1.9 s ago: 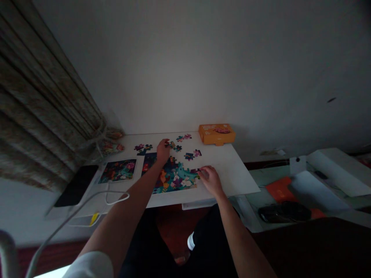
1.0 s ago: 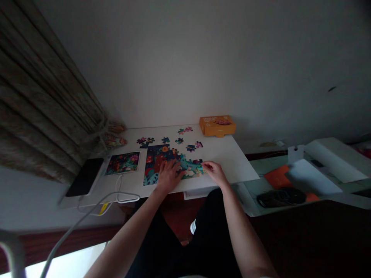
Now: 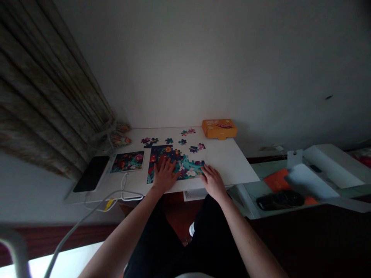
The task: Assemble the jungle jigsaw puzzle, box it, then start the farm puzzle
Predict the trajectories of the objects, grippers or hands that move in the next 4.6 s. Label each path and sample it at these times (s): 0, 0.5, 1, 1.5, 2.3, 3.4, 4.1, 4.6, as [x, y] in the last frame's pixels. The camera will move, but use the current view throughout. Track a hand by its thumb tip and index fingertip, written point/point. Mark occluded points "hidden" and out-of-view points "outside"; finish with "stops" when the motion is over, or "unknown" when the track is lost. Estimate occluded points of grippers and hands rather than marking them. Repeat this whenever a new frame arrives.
partly assembled jungle puzzle: [174, 164] [174, 160] [174, 150] [173, 147] [174, 147] [174, 152] stops
magenta and dark edge puzzle piece: [154, 140] [154, 140] [154, 140] [154, 140] [154, 140] [154, 140] [147, 135] [164, 137]
dark teal edge puzzle piece: [194, 149] [194, 149] [194, 149] [194, 149] [194, 149] [191, 140] [191, 139] [189, 136]
blue edge puzzle piece: [169, 141] [170, 139] [168, 131] stops
left hand: [179, 173]/[177, 161] [178, 167]/[175, 157] [177, 154]/[174, 147] [168, 133]/[168, 136] [179, 145]/[179, 139] [177, 146]/[173, 140] [148, 138]/[144, 137] unknown
right hand: [202, 175]/[199, 167] [199, 170]/[195, 163] [195, 158]/[193, 153] [199, 135]/[200, 140] [200, 146]/[202, 142] [188, 141]/[189, 137] [190, 141]/[190, 138] [191, 137]/[191, 135]

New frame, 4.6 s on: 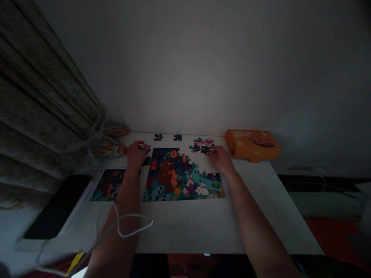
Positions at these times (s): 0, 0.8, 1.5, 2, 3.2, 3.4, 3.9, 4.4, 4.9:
magenta and dark edge puzzle piece: [169, 154] [211, 162] [213, 168] stops
pink and navy edge puzzle piece: hidden [216, 150] [216, 150] [217, 151] [212, 159] [211, 158] [212, 159] stops
right hand: [208, 152]/[208, 149] [207, 162]/[207, 156] [212, 170]/[210, 164] [214, 155]/[215, 151] [210, 159]/[209, 153] [210, 159]/[208, 154] [211, 157]/[209, 154] [210, 149]/[209, 141] [214, 150]/[215, 142]

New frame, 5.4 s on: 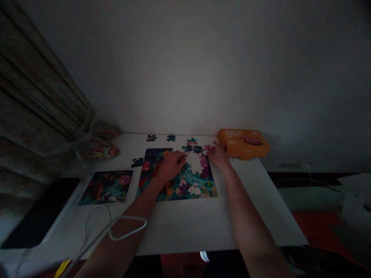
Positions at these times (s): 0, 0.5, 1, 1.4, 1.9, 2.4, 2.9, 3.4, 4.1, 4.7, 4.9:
pink flower puzzle piece: [209, 148] [205, 145] [191, 149] [196, 157] stops
dark corner puzzle piece: [137, 162] [137, 162] [137, 162] [137, 162] [137, 162] [137, 162] [137, 162] [137, 162] [137, 162] [140, 143] [141, 142]
left hand: [184, 158]/[187, 157] [194, 153]/[193, 143] [189, 150]/[190, 147] [193, 157]/[194, 153] [194, 159]/[199, 157] [196, 163]/[202, 160] [173, 146]/[176, 143] [154, 143]/[154, 138] [161, 152]/[154, 145] [163, 141]/[158, 134] [169, 140]/[166, 135]
right hand: [208, 152]/[210, 143] [204, 146]/[210, 145] [201, 146]/[197, 151] [203, 151]/[200, 147] [202, 159]/[200, 155] [202, 159]/[200, 155] [201, 158]/[200, 154] [203, 153]/[202, 153] stops

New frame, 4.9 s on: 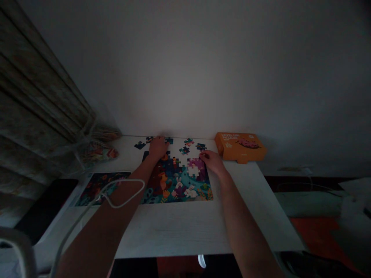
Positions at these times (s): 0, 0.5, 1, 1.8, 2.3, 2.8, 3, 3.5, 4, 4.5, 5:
teal and pink puzzle piece: [189, 142] [189, 142] [192, 142] [193, 163] [190, 166] hidden hidden hidden hidden hidden [194, 171]
left hand: [168, 143]/[165, 138] [188, 145]/[186, 141] [192, 144]/[191, 140] [180, 160]/[181, 156] [187, 170]/[189, 167] [192, 173]/[192, 168] [193, 174]/[193, 170] [196, 179]/[200, 171] [206, 186]/[201, 171] [205, 182]/[202, 170] [186, 153]/[185, 144]
right hand: [201, 156]/[199, 156] [201, 154]/[199, 155] [202, 151]/[201, 149] [195, 161]/[195, 158] [192, 169]/[192, 168] [193, 169]/[193, 168] [194, 167]/[194, 167] [197, 161]/[201, 161] [198, 160]/[200, 158] [198, 160]/[200, 158] [201, 155]/[201, 156]

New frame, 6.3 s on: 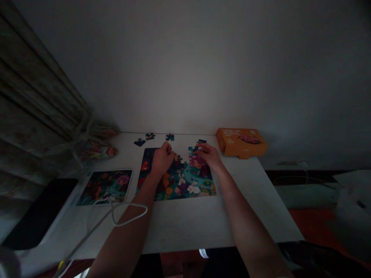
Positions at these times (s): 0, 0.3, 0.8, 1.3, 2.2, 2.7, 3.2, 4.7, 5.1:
teal and navy puzzle piece: [193, 151] [191, 150] [192, 149] [183, 157] [182, 161] stops
dark teal edge puzzle piece: [202, 142] [202, 142] [202, 142] [202, 142] [202, 142] [202, 143] [202, 146] [195, 151] [194, 153]
left hand: [170, 154]/[171, 153] [171, 154]/[170, 155] [175, 153]/[176, 152] [174, 158]/[174, 159] [169, 153]/[171, 154] [175, 155]/[177, 153] [192, 171]/[193, 161] stops
right hand: [196, 152]/[195, 147] [194, 150]/[194, 147] [191, 150]/[192, 144] [186, 157]/[184, 154] [177, 170]/[178, 161] [202, 148]/[200, 144] [201, 148]/[201, 143] [194, 153]/[193, 148] [192, 154]/[193, 150]

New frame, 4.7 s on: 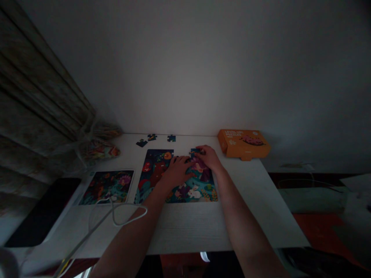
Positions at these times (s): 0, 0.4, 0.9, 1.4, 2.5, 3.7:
dark puzzle piece with yellow marking: [152, 137] [152, 137] [152, 137] [153, 137] [188, 148] [186, 154]
left hand: [194, 174]/[196, 164] [194, 174]/[195, 164] [172, 151]/[175, 147] [154, 140]/[153, 137] [186, 151]/[181, 151] [183, 163]/[183, 154]
right hand: [195, 154]/[195, 149] [194, 155]/[194, 150] [193, 155]/[192, 153] [197, 148]/[196, 150] [191, 152]/[192, 149] [189, 155]/[185, 149]

